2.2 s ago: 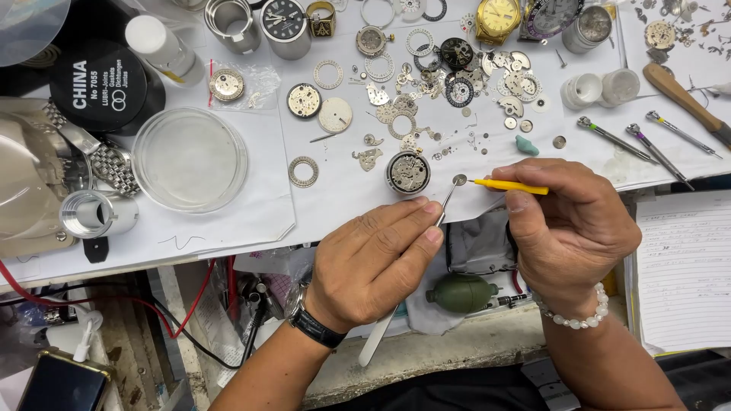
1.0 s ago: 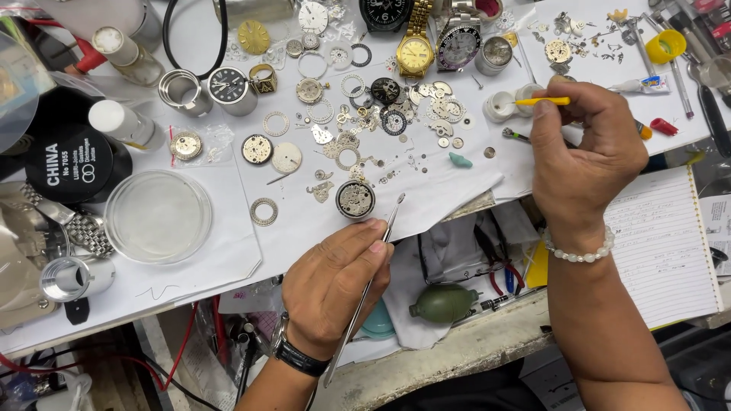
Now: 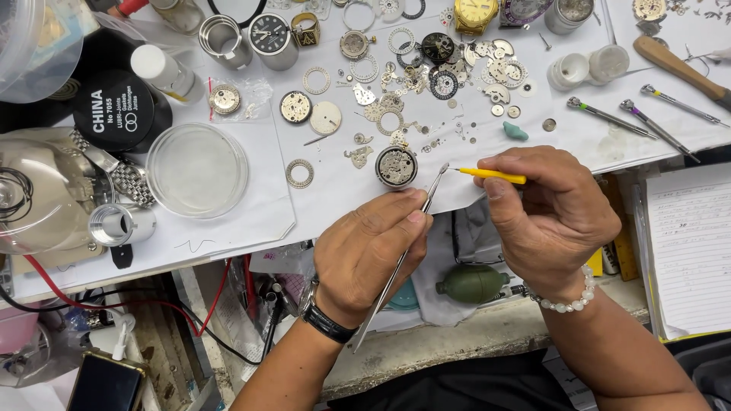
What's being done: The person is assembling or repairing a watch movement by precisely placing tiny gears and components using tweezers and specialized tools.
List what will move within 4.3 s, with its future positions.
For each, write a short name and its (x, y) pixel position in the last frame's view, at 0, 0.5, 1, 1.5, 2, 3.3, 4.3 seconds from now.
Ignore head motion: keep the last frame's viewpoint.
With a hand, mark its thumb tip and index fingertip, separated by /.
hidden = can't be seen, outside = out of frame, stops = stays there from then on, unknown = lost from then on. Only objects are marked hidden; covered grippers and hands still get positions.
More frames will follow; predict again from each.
yellow oiler pen: (491, 175) (489, 176) (490, 176) (502, 175) (594, 134) (609, 120) (609, 120)
steel tweezers: (396, 265) (397, 265) (399, 267) (401, 268) (412, 355) (548, 211) (520, 204)
small silver gear wheel: (444, 168) (445, 168) (445, 169) (446, 167) (460, 186) (432, 158) (436, 158)
left hand: (425, 221)/(419, 218) (426, 222)/(420, 220) (425, 221)/(420, 220) (428, 220)/(420, 218) (441, 250)/(433, 244) (438, 173)/(350, 107) (415, 159)/(358, 113)
right hand: (492, 173)/(502, 164) (491, 172)/(499, 164) (491, 172)/(501, 166) (500, 172)/(515, 164) (591, 140)/(612, 131) (505, 193)/(521, 186) (508, 188)/(525, 189)

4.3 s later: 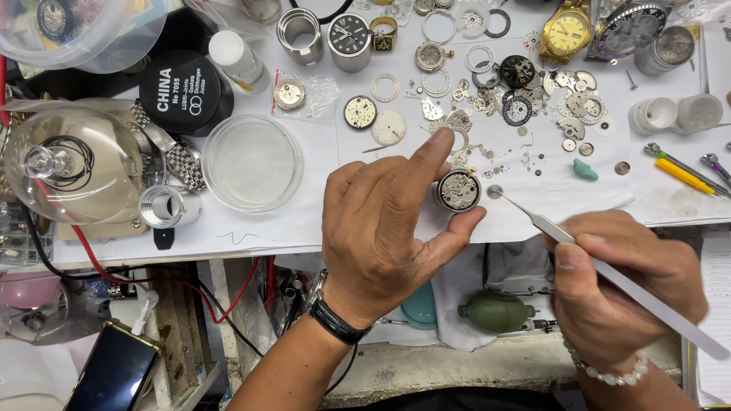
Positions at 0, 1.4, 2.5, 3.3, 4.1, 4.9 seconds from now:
steel tweezers: (617, 277) (699, 254) (690, 236) (674, 238) stops
watch movement in round holder: (459, 190) (460, 205) (460, 222) stops
green rubber air blower: (497, 312) (497, 312) (497, 312) (484, 327) (640, 233) (592, 238)
left hand: (480, 194)/(437, 143) (476, 214)/(437, 150) (478, 238)/(442, 159) (472, 238)/(433, 157) stops
right hand: (566, 234)/(585, 239) outside/(730, 254) (626, 217)/(615, 205) (479, 345)/(471, 313) (709, 250)/(677, 203) (730, 234)/(618, 206)

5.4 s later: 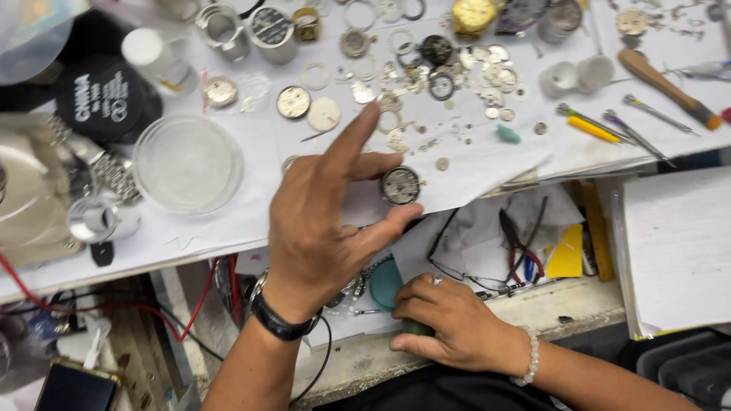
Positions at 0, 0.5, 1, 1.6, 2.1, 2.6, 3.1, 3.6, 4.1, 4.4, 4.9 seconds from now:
steel tweezers: (594, 174) (550, 190) (531, 201) (512, 185) (633, 163) (562, 165) stops
green rubber air blower: (420, 323) (409, 297) stops
teal cleaning putty: (508, 135) (508, 135) (508, 135) (508, 135) (508, 135) (508, 135) (508, 135) (548, 136) hidden hidden hidden
left hand: (425, 203)/(364, 124) (428, 199)/(360, 122) (430, 198)/(366, 118) (428, 193)/(368, 115) (433, 198)/(358, 117) (439, 194)/(356, 119) (441, 199)/(355, 116) (438, 197)/(353, 118) (431, 193)/(355, 118) (436, 195)/(355, 116) (430, 192)/(352, 116)
right hand: (394, 344)/(398, 316) (591, 191)/(588, 163) (515, 208)/(519, 187) (507, 194)/(505, 185) (638, 161)/(624, 153) (588, 155)/(589, 127) (570, 116)/(566, 101) (538, 150)/(554, 112) (513, 197)/(508, 179) (499, 211)/(500, 191) (474, 185)/(476, 161)

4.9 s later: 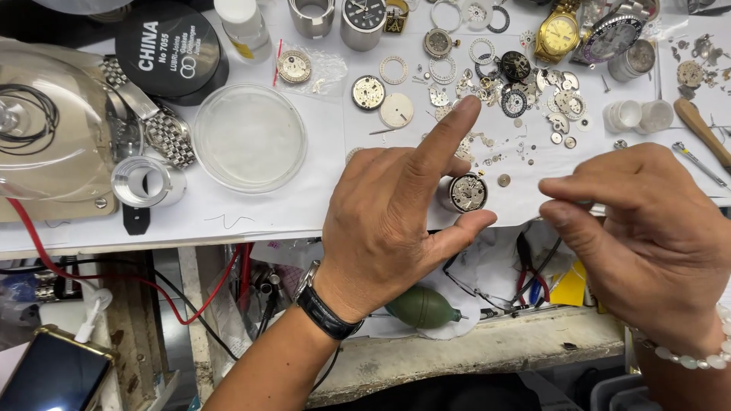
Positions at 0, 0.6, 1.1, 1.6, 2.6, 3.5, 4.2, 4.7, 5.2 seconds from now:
green rubber air blower: (421, 307) (421, 307) (421, 307) (421, 307) (421, 307) (421, 307) (408, 308) (617, 295) (629, 198)
teal cleaning putty: hidden (483, 198) (475, 197) (495, 203) (613, 224) hidden (644, 184) stops
left hand: (493, 206)/(461, 117) (477, 199)/(461, 120) (475, 198)/(462, 122) (482, 202)/(464, 120) (501, 207)/(465, 118) (503, 219)/(476, 121) (506, 230)/(482, 121) (501, 231)/(476, 121) (501, 226)/(473, 121)
right hand: (548, 207)/(556, 184) (502, 199)/(497, 195) (490, 199)/(489, 194) (507, 201)/(509, 196) (585, 221)/(615, 208) (626, 171)/(642, 157) (404, 340)/(412, 284) (571, 334)/(636, 255) outside/(629, 157)

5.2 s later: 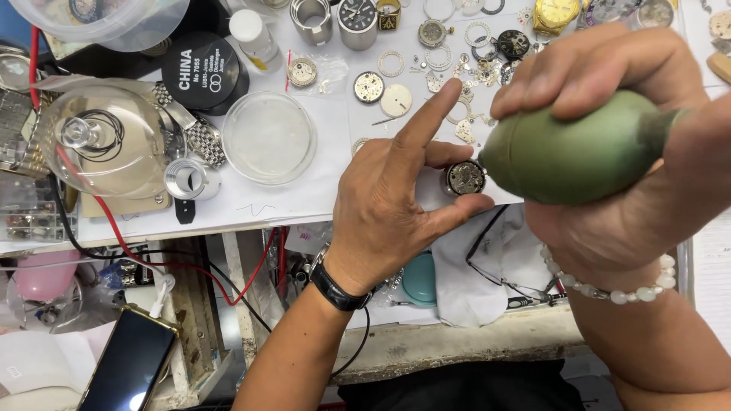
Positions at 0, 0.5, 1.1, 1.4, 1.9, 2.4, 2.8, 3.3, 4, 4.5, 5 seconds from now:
steel tweezers: (693, 171) (693, 171) (693, 171) (693, 171) (693, 171) (693, 171) (696, 262) (600, 234) (607, 235) (695, 227) (705, 226)
small silver gear wheel: (510, 158) (510, 158) (510, 158) (510, 158) (510, 158) (510, 158) (510, 158) (510, 158) (517, 157) (539, 157) (548, 154)
green rubber air blower: (574, 150) (579, 156) (614, 139) (624, 186) (468, 322) (470, 311) stops
left hand: (497, 199)/(447, 99) (497, 200)/(447, 99) (502, 201)/(454, 95) (506, 202)/(454, 96) (495, 193)/(457, 99) (508, 200)/(452, 99) (485, 184)/(451, 98) (506, 189)/(450, 91) (509, 191)/(455, 91) (509, 193)/(465, 95) (504, 181)/(468, 98)
right hand: (720, 124)/(584, 113) outside/(584, 118) outside/(615, 96) outside/(643, 171) (458, 333)/(464, 306) (690, 184)/(694, 168) (666, 282)/(695, 275) (568, 223)/(566, 217) (564, 212)/(570, 209) (617, 197)/(633, 190) (627, 198)/(643, 190)

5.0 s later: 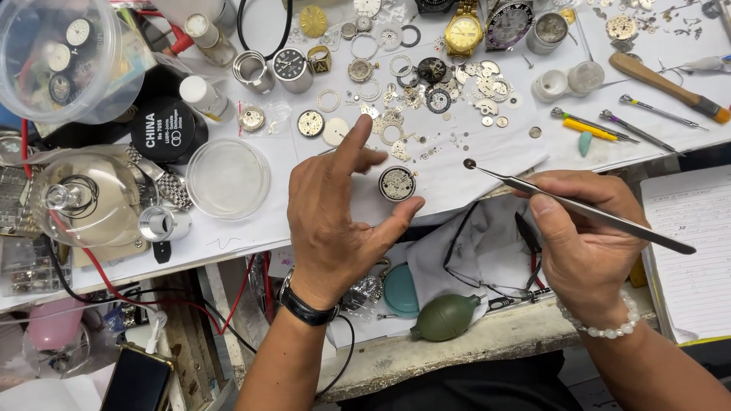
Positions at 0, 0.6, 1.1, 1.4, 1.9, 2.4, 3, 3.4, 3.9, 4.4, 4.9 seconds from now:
yellow oiler pen: (591, 130) (591, 130) (591, 130) (576, 117) (578, 115) (580, 118) (606, 53) (584, 58) (526, 173) (485, 192) (482, 192)
steel tweezers: (592, 212) (543, 283) (422, 297) (403, 281) (401, 273) (392, 272) (399, 277) (396, 270) (387, 272) stops
small silver gear wheel: (469, 163) (469, 179) (457, 190) (446, 184) (442, 182) (438, 179) (442, 183) (441, 179) (435, 178) stops
green-banded precision screwdriver: (594, 126) (594, 126) (594, 126) (594, 126) (594, 126) (571, 108) stops
left hand: (422, 193)/(361, 130) (498, 237)/(511, 222) (439, 234)/(444, 245) (428, 229)/(429, 237) (424, 220)/(425, 229) (422, 218)/(422, 227) (420, 222)/(425, 229) (419, 220)/(422, 224) (420, 216)/(420, 223) (416, 220)/(417, 225) (415, 222)/(417, 227)
right hand: (538, 194)/(550, 185) (491, 246)/(513, 246) (591, 141)/(600, 137) (581, 142)/(597, 125) (595, 130)/(596, 117) (592, 126)/(589, 99) (610, 48)/(612, 40) (587, 53)/(588, 44) (533, 169)/(541, 159) (486, 193)/(496, 182) (486, 192)/(493, 183)

